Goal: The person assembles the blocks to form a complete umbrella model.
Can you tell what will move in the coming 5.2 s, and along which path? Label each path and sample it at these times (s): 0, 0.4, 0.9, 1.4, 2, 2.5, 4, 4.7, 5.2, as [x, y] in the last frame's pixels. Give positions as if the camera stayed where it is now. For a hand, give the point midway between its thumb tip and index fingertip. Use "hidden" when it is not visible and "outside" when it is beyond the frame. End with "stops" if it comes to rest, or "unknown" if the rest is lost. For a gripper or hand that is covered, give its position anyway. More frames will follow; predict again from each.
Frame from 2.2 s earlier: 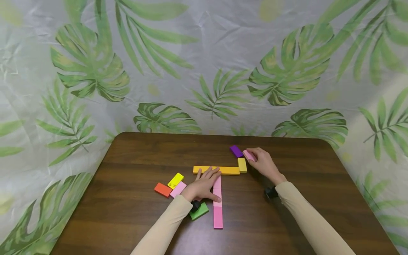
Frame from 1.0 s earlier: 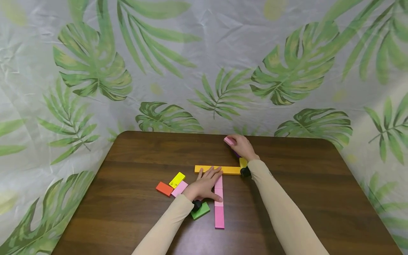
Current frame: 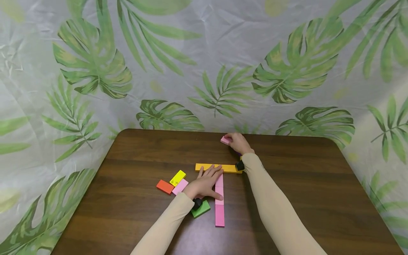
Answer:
bright yellow block: [178, 178] [178, 178] [178, 178] [178, 178] [178, 178] [178, 178] [180, 175] [182, 168] [189, 156]
right hand: [228, 139] [233, 140] [235, 143] [233, 145] [234, 145] [242, 146] [225, 179] unknown

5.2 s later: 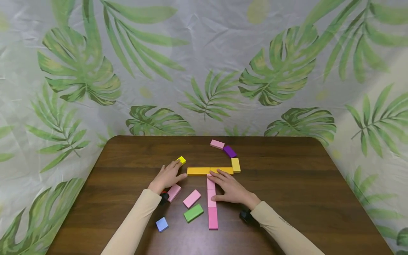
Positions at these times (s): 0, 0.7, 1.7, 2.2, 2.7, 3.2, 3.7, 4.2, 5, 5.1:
bright yellow block: [180, 161] [194, 150] [202, 143] [202, 143] [202, 143] [204, 143] hidden hidden [204, 143] [204, 143]
left hand: [188, 169] [200, 156] [210, 150] [218, 150] unknown

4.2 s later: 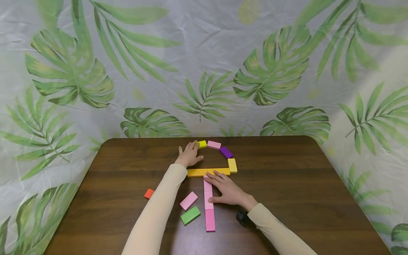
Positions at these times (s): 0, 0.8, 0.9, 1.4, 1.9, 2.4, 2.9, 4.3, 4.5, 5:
light pink block: [170, 196] [170, 196] [170, 196] [169, 197] [170, 195] [171, 185] [179, 164] [187, 156] [187, 154] [189, 152]

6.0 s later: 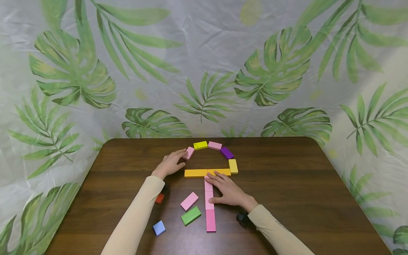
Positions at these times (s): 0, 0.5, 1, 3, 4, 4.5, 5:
red-orange block: [159, 198] [159, 198] [157, 199] [175, 179] [177, 174] [180, 169] [182, 166]
left hand: [189, 157] [171, 174] [161, 199] [182, 176] [184, 172] [187, 168] [188, 166]

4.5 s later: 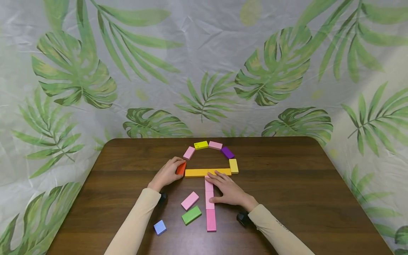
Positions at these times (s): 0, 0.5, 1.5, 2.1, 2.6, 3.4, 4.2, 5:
green block: [191, 215] [191, 215] [191, 215] [191, 215] [191, 215] [191, 215] [191, 220] [191, 225]
left hand: [188, 167] [189, 166] [188, 164] [188, 164] [187, 165] [192, 197] [196, 220] [195, 224]

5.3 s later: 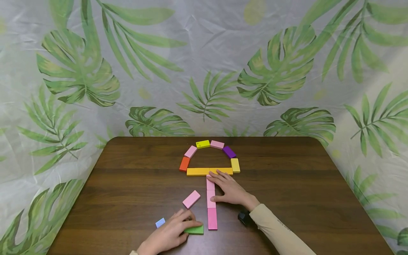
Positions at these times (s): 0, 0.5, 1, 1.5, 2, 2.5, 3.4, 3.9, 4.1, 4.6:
green block: [194, 229] [197, 235] [201, 239] stops
left hand: [198, 227] [201, 233] [205, 238] [210, 241] [209, 241] [209, 240] [206, 240] [200, 220] [196, 204] [198, 199]

